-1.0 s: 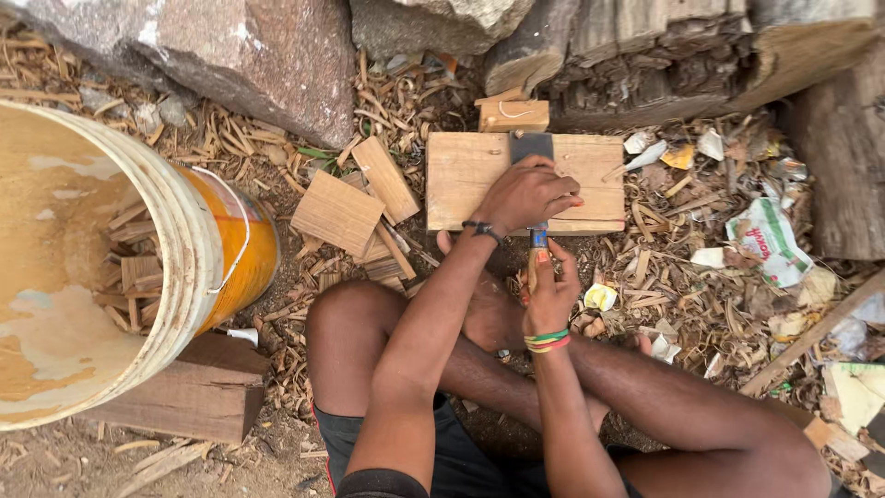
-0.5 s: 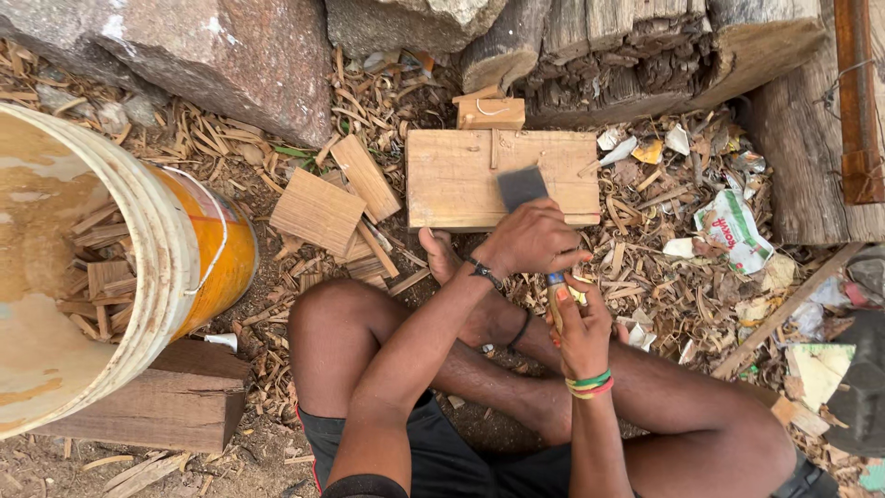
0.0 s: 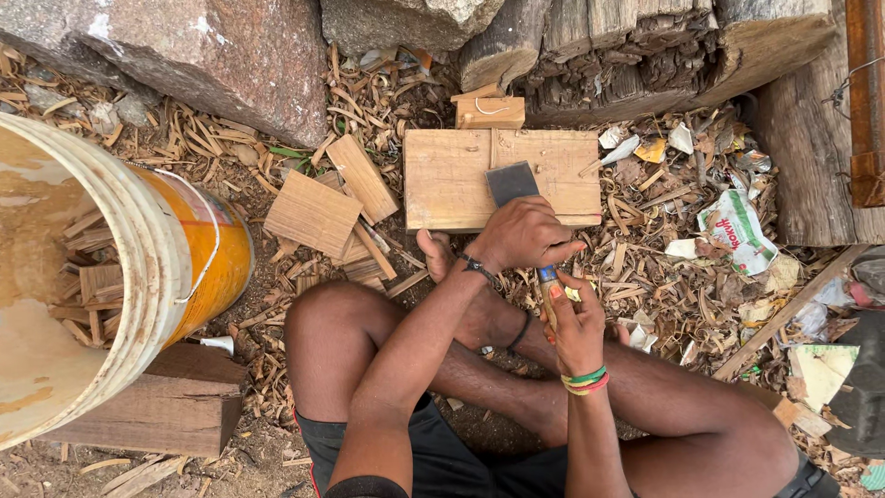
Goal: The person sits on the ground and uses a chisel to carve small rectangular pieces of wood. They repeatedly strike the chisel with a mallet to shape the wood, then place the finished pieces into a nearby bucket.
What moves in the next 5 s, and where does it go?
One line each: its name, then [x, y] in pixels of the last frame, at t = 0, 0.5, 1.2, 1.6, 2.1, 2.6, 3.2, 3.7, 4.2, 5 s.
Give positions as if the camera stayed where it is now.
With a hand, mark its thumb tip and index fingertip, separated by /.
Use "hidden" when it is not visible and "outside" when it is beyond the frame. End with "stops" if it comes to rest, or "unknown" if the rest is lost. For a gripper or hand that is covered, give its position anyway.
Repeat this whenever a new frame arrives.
wide-bladed chisel with blue and wooden handle: [536, 248] [537, 245] [531, 242] [520, 233] [515, 209] [574, 226] [558, 249] [549, 246] [533, 247] [521, 216]
left hand: [581, 249]/[551, 247] [582, 257]/[550, 243] [577, 233]/[556, 233] [568, 229]/[540, 225] [567, 215]/[532, 207] [529, 207]/[524, 178] [505, 188]/[499, 158] [540, 204]/[524, 139] [582, 247]/[584, 210] [567, 204]/[566, 179]
right hand: [558, 290]/[555, 276] [557, 290]/[555, 274] [546, 286]/[545, 275] [521, 274]/[527, 268] [516, 248]/[522, 240] [570, 263]/[568, 255] [564, 290]/[566, 279] [556, 291]/[560, 279] [546, 289]/[544, 279] [522, 255]/[527, 251]

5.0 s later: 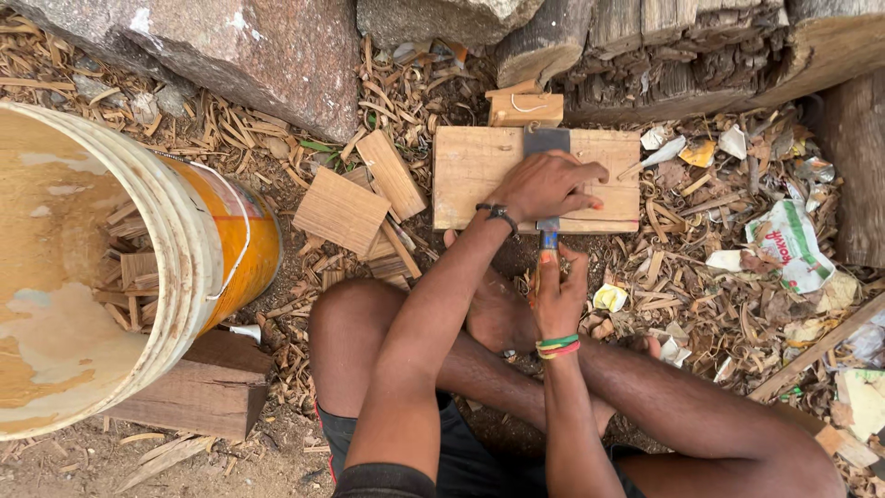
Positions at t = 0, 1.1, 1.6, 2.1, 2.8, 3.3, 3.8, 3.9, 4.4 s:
wide-bladed chisel with blue and wooden handle: [549, 214] [548, 229] [637, 247] [600, 239] [583, 233] [582, 219] [581, 214] [579, 211] [591, 248]
thin small wood strip: [525, 138] [525, 138] [525, 138] [526, 136] [651, 81] [824, 4] hidden hidden hidden
left hand: [600, 205]/[600, 178] [584, 221]/[577, 211] [528, 177]/[527, 138] [533, 174]/[534, 148] [519, 159]/[518, 148] [761, 71]/[764, 49] outside outside [437, 367]/[409, 353]
right hand: [547, 256]/[553, 251] [552, 268]/[554, 260] [630, 285]/[632, 281] [603, 285]/[607, 277] [580, 274]/[587, 267] [575, 269]/[588, 260] [578, 257]/[585, 251] [578, 254]/[584, 247] [571, 280]/[581, 278]

